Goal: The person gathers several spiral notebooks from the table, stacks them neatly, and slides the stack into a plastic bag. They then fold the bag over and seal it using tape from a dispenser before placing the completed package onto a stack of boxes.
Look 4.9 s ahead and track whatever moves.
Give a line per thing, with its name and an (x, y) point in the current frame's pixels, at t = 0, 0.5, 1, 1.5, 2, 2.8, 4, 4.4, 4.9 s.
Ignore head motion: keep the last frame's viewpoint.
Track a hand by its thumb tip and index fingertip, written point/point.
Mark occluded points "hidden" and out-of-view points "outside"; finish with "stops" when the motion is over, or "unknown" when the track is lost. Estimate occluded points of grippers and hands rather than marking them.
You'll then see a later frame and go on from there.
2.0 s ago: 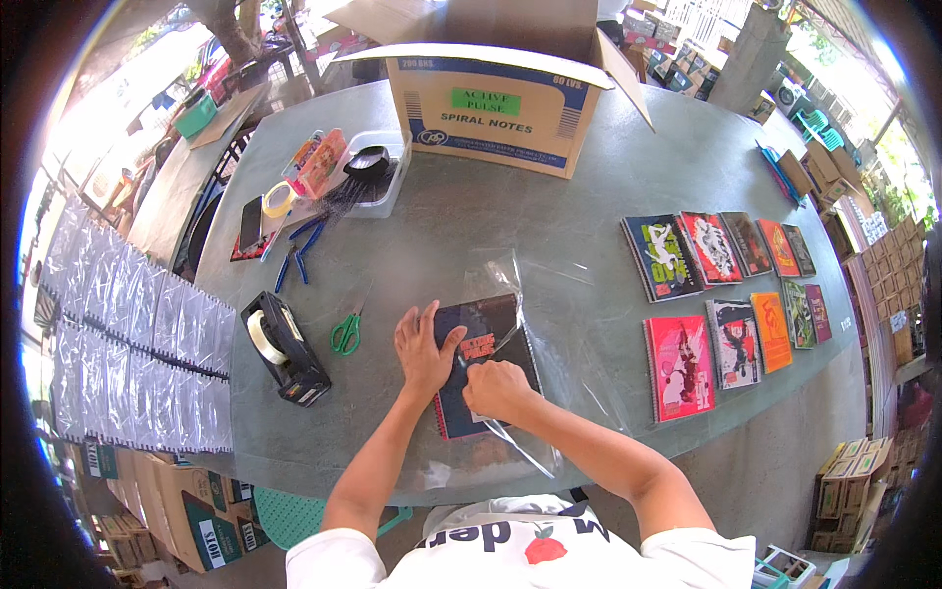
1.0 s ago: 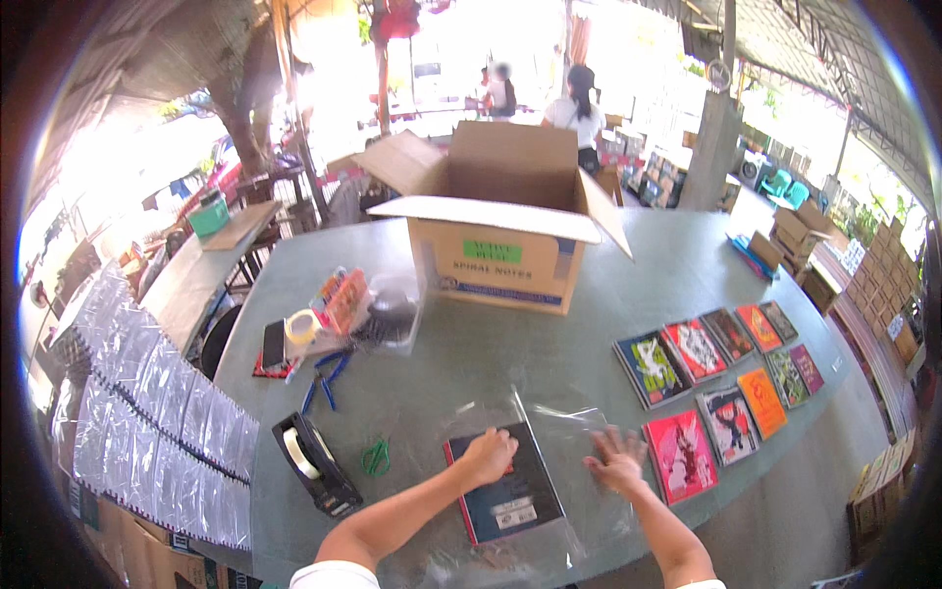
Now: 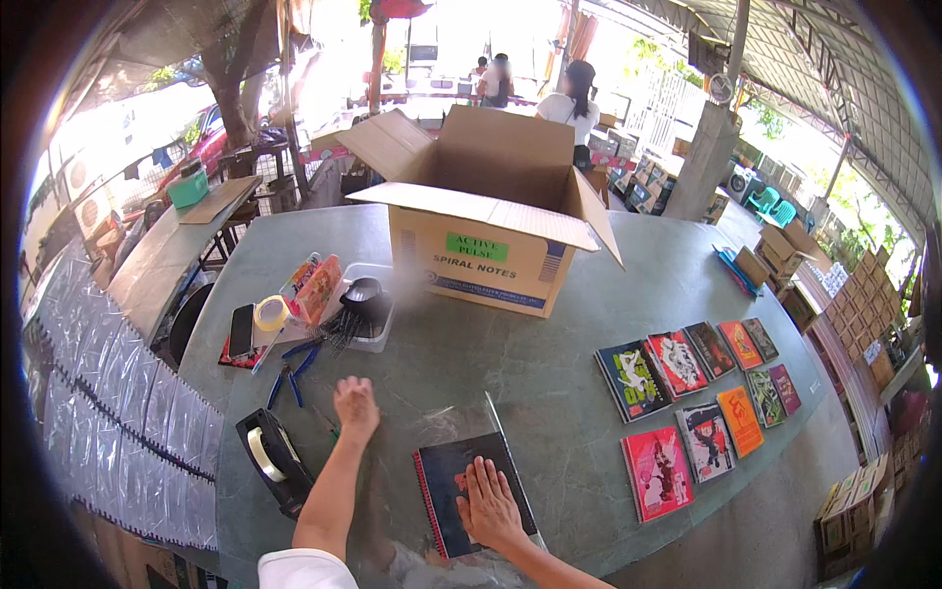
clear plastic bag: (471, 483) (471, 483) (459, 484) (449, 500) (474, 508) (470, 495) (467, 502) (470, 494) (472, 496)
green-handled scissors: (333, 430) (308, 393) (312, 399) (312, 399) (312, 399) (312, 399) (312, 399) (312, 399) (337, 440)
left hand: (360, 402)/(357, 397) (353, 419)/(351, 403) (453, 429)/(452, 425) (401, 486)/(397, 483) (441, 495)/(434, 497) (470, 511)/(457, 507) (418, 488)/(405, 487) (431, 475)/(400, 472) (334, 390)/(304, 388)
right hand: (458, 501)/(471, 468) (458, 500)/(471, 465) (457, 506)/(470, 471) (458, 493)/(470, 460) (486, 522)/(457, 469) (467, 453)/(449, 427) (475, 506)/(463, 439) (476, 507)/(465, 448) unknown

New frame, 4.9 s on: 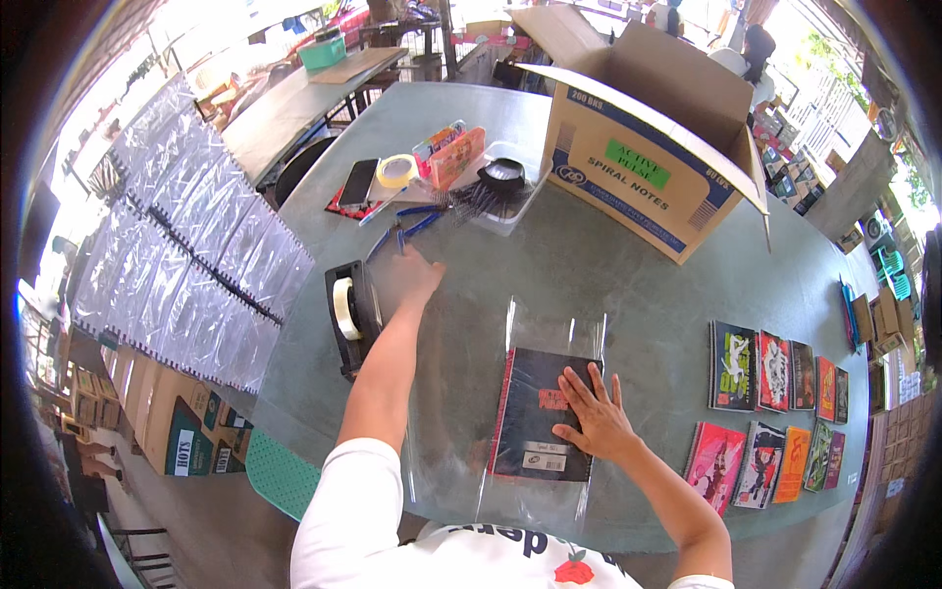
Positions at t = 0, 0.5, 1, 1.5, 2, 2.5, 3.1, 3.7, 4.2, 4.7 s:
stack of spiral notebooks with dark cover: (548, 414) (548, 414) (548, 414) (564, 419) (583, 425) (595, 432) (621, 432) (612, 427) (559, 429) (563, 419)
clear plastic bag: (545, 417) (545, 417) (548, 406) (560, 439) (588, 460) (590, 447) (553, 501) (548, 469) (561, 434) (561, 431)
green-handled scissors: (427, 316) (446, 375) (434, 392) stops
left hand: (437, 264)/(405, 254) (431, 366)/(423, 365) (527, 415)/(486, 374) (524, 468)/(520, 371) (566, 499)/(620, 484) (551, 483)/(569, 468) (589, 451)/(622, 434) (566, 443)/(578, 439) (513, 461)/(525, 433) (548, 426)/(550, 387)

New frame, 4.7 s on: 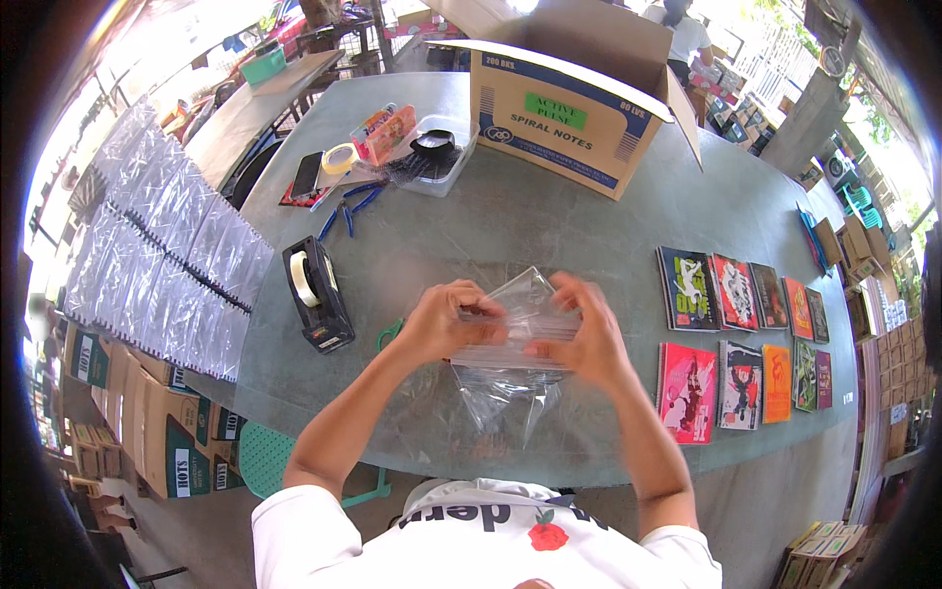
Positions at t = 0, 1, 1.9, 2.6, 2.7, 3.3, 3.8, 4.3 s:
stack of spiral notebooks with dark cover: (512, 339) (493, 351) (502, 345) (524, 332) (514, 349) (552, 358) (535, 357) (520, 356)
clear plastic bag: (512, 350) (495, 372) (509, 362) (523, 327) (515, 344) (555, 361) (536, 357) (525, 368)
left hand: (498, 345)/(495, 310) (315, 309)/(318, 323) (512, 375)/(497, 385) (495, 353)/(483, 320) (486, 334)/(478, 305) (538, 384)/(560, 344) (494, 368)/(539, 331) (438, 447)/(454, 442)
right hand: (545, 325)/(556, 292) (540, 368)/(514, 326) (523, 362)/(506, 306) (558, 367)/(573, 304) (547, 354)/(556, 313) (560, 399)/(585, 364) (551, 394)/(550, 361) (554, 402)/(565, 369)

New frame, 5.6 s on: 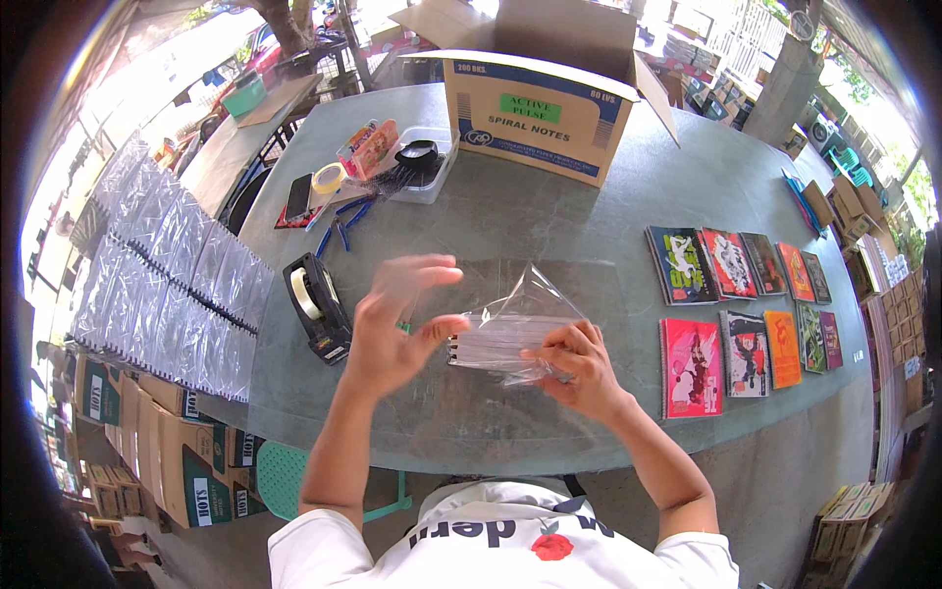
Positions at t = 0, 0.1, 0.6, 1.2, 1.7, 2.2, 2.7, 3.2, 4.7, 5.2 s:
clear plastic bag: (515, 331) (509, 332) (510, 329) (520, 330) (505, 341) (499, 340) (500, 346) (506, 348) hidden hidden
left hand: (473, 331)/(466, 302) (478, 337)/(478, 305) (495, 327)/(491, 284) (501, 336)/(508, 310) (494, 386)/(508, 371) (308, 322)/(313, 331) (400, 367)/(408, 376) (480, 380)/(474, 392) (91, 320)/(83, 307) (685, 305)/(684, 291)
right hand: (530, 385)/(525, 358) (522, 384)/(521, 358) (516, 373)/(529, 360) (536, 339)/(536, 311) (532, 361)/(511, 327) (539, 363)/(505, 333) (542, 358)/(511, 329) (510, 357)/(514, 321) outside (727, 490)/(726, 463)

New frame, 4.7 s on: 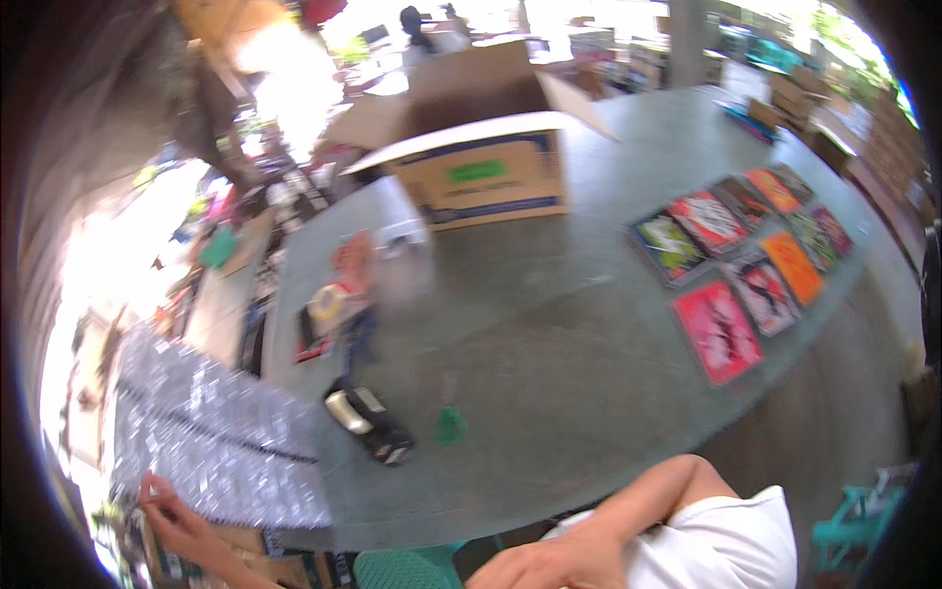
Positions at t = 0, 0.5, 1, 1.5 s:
navy and lime green spiral notebook: (668, 244) (688, 241) (754, 269) (820, 250)
pink spiral notebook: (717, 331) (717, 331) (717, 331) (730, 309)
left hand: (156, 485)/(143, 475) (693, 284)/(687, 271) (760, 305)/(755, 301) (734, 319)/(721, 288)
right hand: outside (791, 434)/(780, 411) (795, 280)/(780, 295) (826, 253)/(817, 244)

